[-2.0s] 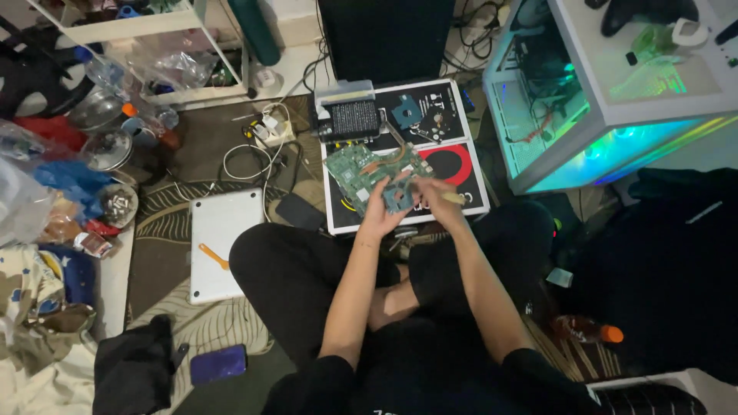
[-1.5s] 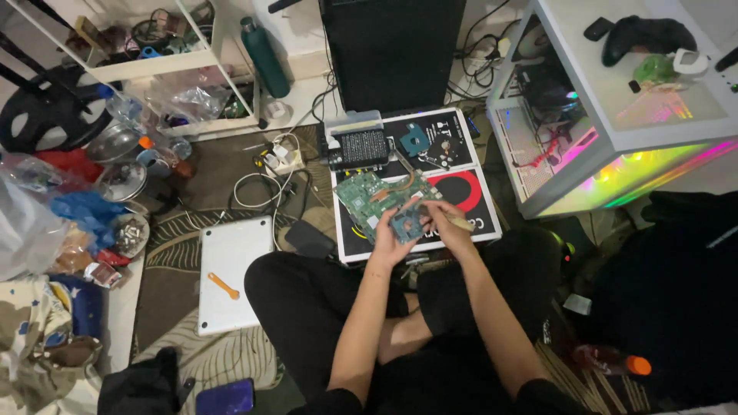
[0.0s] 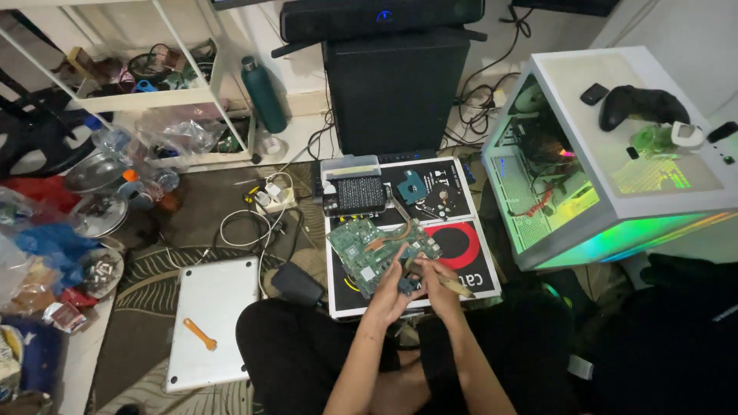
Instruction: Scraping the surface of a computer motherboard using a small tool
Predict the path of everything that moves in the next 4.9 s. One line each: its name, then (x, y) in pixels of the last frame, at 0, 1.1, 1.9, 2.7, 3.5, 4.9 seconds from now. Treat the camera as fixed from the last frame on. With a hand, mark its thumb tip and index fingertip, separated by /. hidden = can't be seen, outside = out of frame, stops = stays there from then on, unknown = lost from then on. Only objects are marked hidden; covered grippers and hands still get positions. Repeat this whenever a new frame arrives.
right hand: (428, 264)/(417, 261) (413, 270)/(407, 264) (407, 281)/(401, 276) (414, 278)/(409, 274) (415, 272)/(409, 266) (424, 269)/(416, 265)

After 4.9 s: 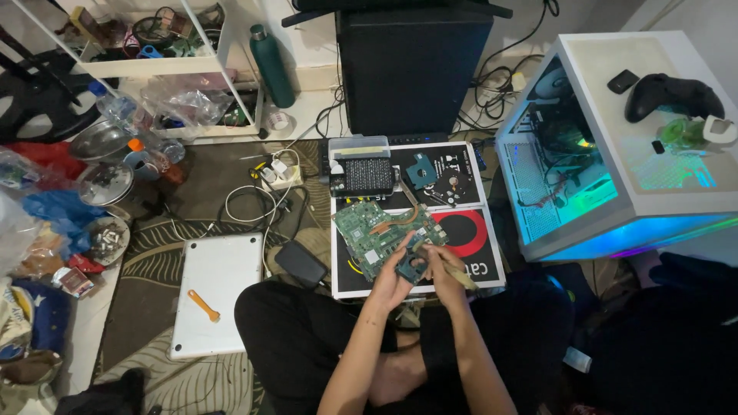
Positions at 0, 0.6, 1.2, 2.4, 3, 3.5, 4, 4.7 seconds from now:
small dark teal laptop fan housing: (413, 263) (410, 265) (410, 266) (409, 264) (408, 266) (407, 266) (407, 267) (413, 239)
small wooden-handled brush: (453, 270) (451, 274) (449, 279) (452, 271) (450, 272) (451, 277) (440, 277) (454, 240)
left hand: (405, 249)/(411, 231) (404, 249)/(411, 232) (404, 250)/(411, 233) (404, 250)/(411, 232) (402, 250)/(410, 233) (404, 249)/(412, 236) (402, 249)/(410, 236) (407, 220)/(420, 207)
right hand: (432, 252)/(423, 248) (425, 257)/(418, 250) (417, 266)/(411, 262) (420, 255)/(414, 258) (418, 262)/(412, 258) (417, 262)/(414, 266) (412, 258)/(408, 268) (439, 220)/(423, 223)

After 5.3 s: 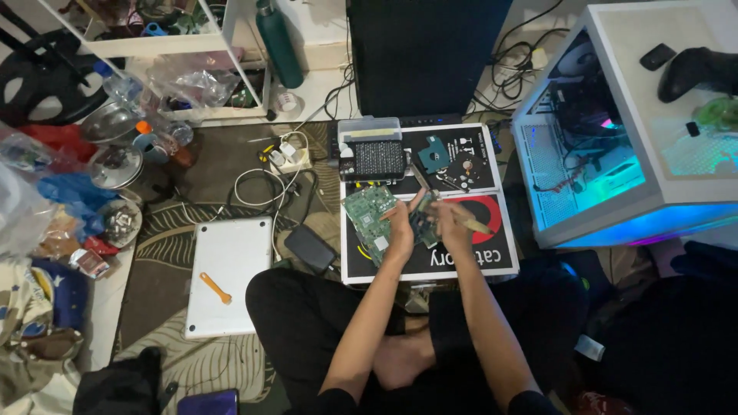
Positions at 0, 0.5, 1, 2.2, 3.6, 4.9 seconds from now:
small dark teal laptop fan housing: (422, 221) (421, 218) (416, 212) (422, 216) (421, 203) (422, 202)
left hand: (404, 189)/(406, 197) (407, 204)/(418, 184) (396, 194)/(416, 184) (404, 204)/(419, 192) (422, 211)/(427, 198) (428, 217)/(426, 195)

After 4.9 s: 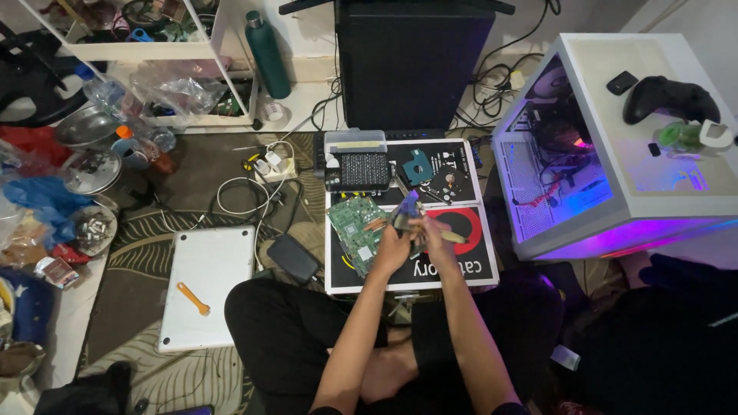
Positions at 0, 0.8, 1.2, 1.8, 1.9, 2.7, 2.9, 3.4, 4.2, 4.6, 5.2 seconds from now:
left hand: (412, 228)/(410, 206) (406, 229)/(414, 232) (408, 229)/(416, 233) (408, 228)/(416, 229) (408, 227)/(416, 227) (409, 229)/(415, 228) (406, 227)/(412, 221) (408, 227)/(411, 218) (409, 226)/(412, 215) (408, 228)/(412, 217) (408, 231)/(415, 221)
right hand: (425, 218)/(411, 221) (431, 213)/(418, 209) (425, 214)/(412, 214) (432, 211)/(417, 210) (437, 208)/(426, 203) (432, 210)/(419, 209) (428, 212)/(417, 210) (432, 212)/(420, 211) (438, 209)/(426, 203) (430, 213)/(419, 211) (424, 216)/(413, 217)

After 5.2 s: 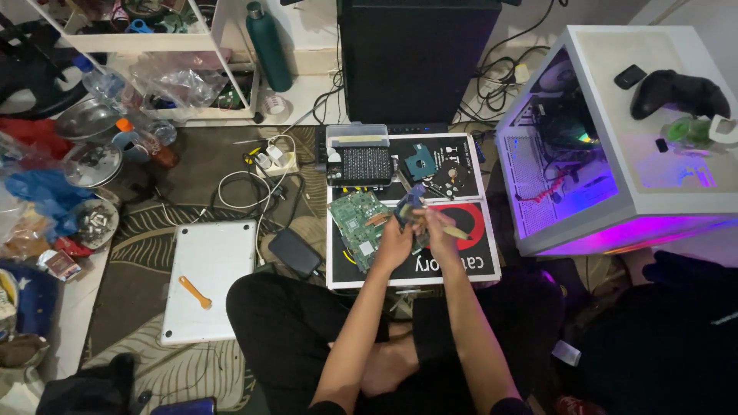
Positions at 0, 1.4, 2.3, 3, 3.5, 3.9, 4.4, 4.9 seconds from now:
right hand: (426, 211)/(415, 211) (437, 204)/(423, 202) (430, 206)/(418, 206) (434, 204)/(420, 203) (430, 207)/(416, 210) (441, 202)/(427, 198) (429, 206)/(417, 207) (433, 206)/(420, 204)

